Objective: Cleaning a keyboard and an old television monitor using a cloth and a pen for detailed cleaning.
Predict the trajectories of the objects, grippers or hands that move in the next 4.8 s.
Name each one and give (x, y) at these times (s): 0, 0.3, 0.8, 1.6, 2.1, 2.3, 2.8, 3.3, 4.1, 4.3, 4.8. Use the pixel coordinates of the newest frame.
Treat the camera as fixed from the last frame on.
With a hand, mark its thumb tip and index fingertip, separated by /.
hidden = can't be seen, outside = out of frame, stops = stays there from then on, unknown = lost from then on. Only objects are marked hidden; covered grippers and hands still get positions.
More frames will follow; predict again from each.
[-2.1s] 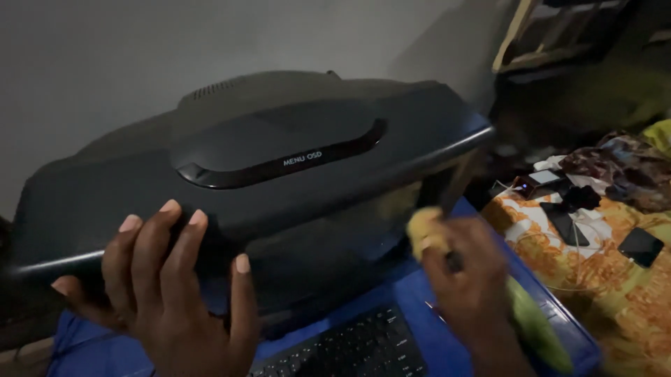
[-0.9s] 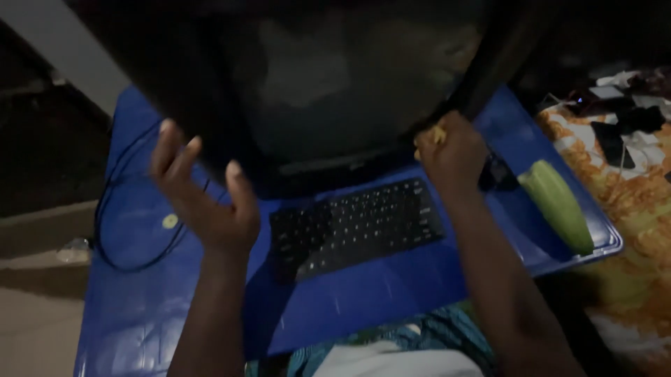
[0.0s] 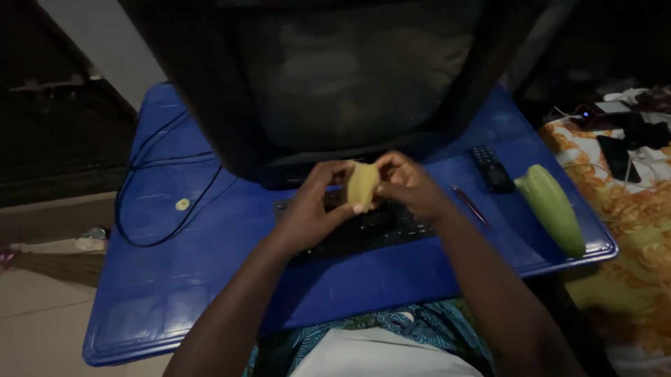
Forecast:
yellow cloth: (363, 185) (316, 213) (231, 227) (217, 246) stops
thin dark red pen: (470, 205) (470, 206) (470, 208) (422, 175) (420, 170) (431, 165) (443, 205) (432, 221) (423, 205) (418, 202) (429, 199)
left hand: (356, 203)/(348, 166) (303, 208)/(306, 185) (220, 220)/(219, 203) (302, 225)/(291, 194) (304, 246)/(288, 209) (303, 239)/(288, 202) (293, 242)/(276, 218) (297, 251)/(280, 223) (297, 252)/(285, 231) stops
right hand: (379, 185)/(375, 169) (397, 179)/(396, 178) (451, 196)/(471, 190) (424, 171)/(423, 172) (420, 179)/(420, 171) (426, 175)/(426, 163) (433, 220)/(441, 190) (426, 215)/(419, 207) (419, 197)/(407, 199) (413, 196)/(402, 199) (424, 195)/(415, 196)

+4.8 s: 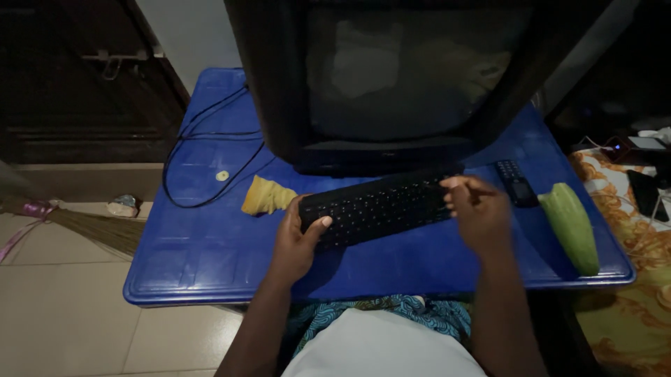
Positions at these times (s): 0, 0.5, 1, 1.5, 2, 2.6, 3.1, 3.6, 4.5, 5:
black keyboard: (382, 207) (384, 210) (385, 207) (385, 209) (384, 209) (384, 209) (385, 212) (392, 209) (394, 202) (397, 203)
thin dark red pen: (461, 187) (463, 189) (440, 197) (454, 192) (447, 200) (507, 195) (501, 200) (464, 208) (372, 209) (353, 209)
right hand: (456, 184)/(447, 186) (456, 187)/(448, 187) (442, 194)/(442, 194) (455, 185)/(453, 190) (449, 191)/(450, 195) (507, 187)/(506, 192) (501, 192)/(501, 197) (455, 199)/(463, 205) (376, 203)/(379, 203) (358, 201)/(363, 203)

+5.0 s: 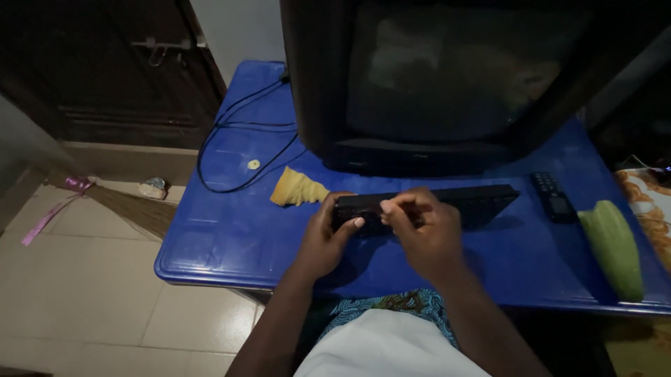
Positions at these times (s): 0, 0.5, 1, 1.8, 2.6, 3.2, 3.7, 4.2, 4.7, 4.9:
black keyboard: (423, 208) (422, 208) (420, 208) (408, 205) (412, 210) (408, 209) (404, 213) stops
thin dark red pen: (386, 210) (402, 208) (383, 212) (370, 217) (495, 196) (503, 198) (516, 202) (462, 215) (464, 209) (442, 227)
left hand: (359, 219)/(353, 199) (360, 219)/(353, 198) (359, 218)/(352, 196) (351, 217)/(346, 196) (354, 217)/(346, 199) (356, 217)/(347, 198) (349, 212)/(346, 198) (334, 200)/(347, 197) stops
right hand: (392, 203)/(396, 206) (394, 200)/(401, 208) (383, 205)/(386, 206) (374, 211)/(372, 209) (498, 188)/(498, 192) (513, 191)/(514, 194) (524, 201)/(526, 194) (471, 215)/(469, 214) (472, 211)/(468, 209) (447, 223)/(445, 218)

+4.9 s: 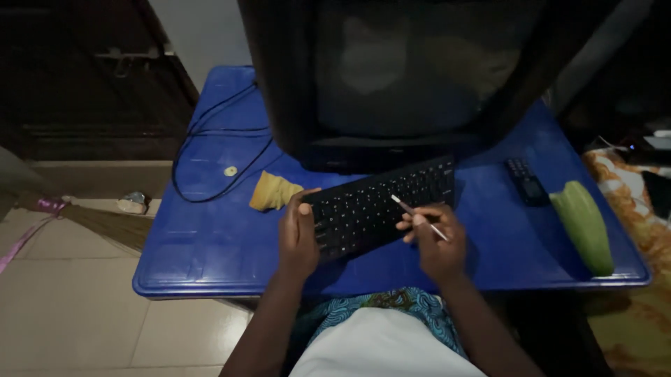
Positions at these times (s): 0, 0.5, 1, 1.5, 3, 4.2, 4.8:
thin dark red pen: (419, 218) (391, 219) (390, 209) (392, 205) (422, 197) (463, 194) (428, 220)
right hand: (423, 214)/(422, 208) (386, 222)/(393, 219) (397, 210)/(398, 211) (399, 204)/(396, 202) (431, 190)/(431, 189) (470, 188)/(469, 187) (431, 214)/(434, 213)

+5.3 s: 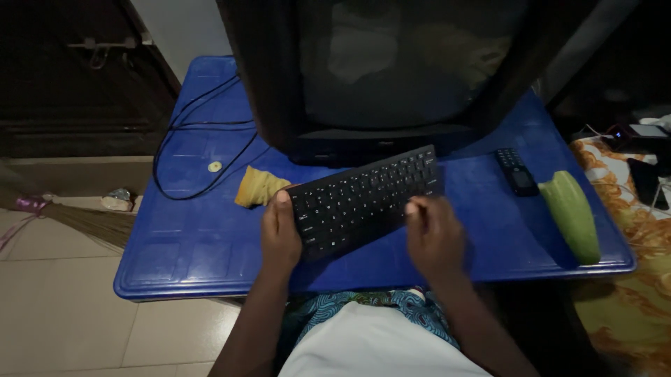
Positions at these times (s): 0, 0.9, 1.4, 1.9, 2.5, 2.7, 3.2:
thin dark red pen: (417, 205) (433, 202) (390, 212) (339, 223) (374, 210) (393, 203) (391, 207)
right hand: (412, 207)/(416, 204) (433, 201)/(433, 199) (404, 216)/(398, 211) (348, 223)/(341, 221) (388, 208)/(379, 206) (408, 198)/(399, 199) (406, 203)/(396, 203)

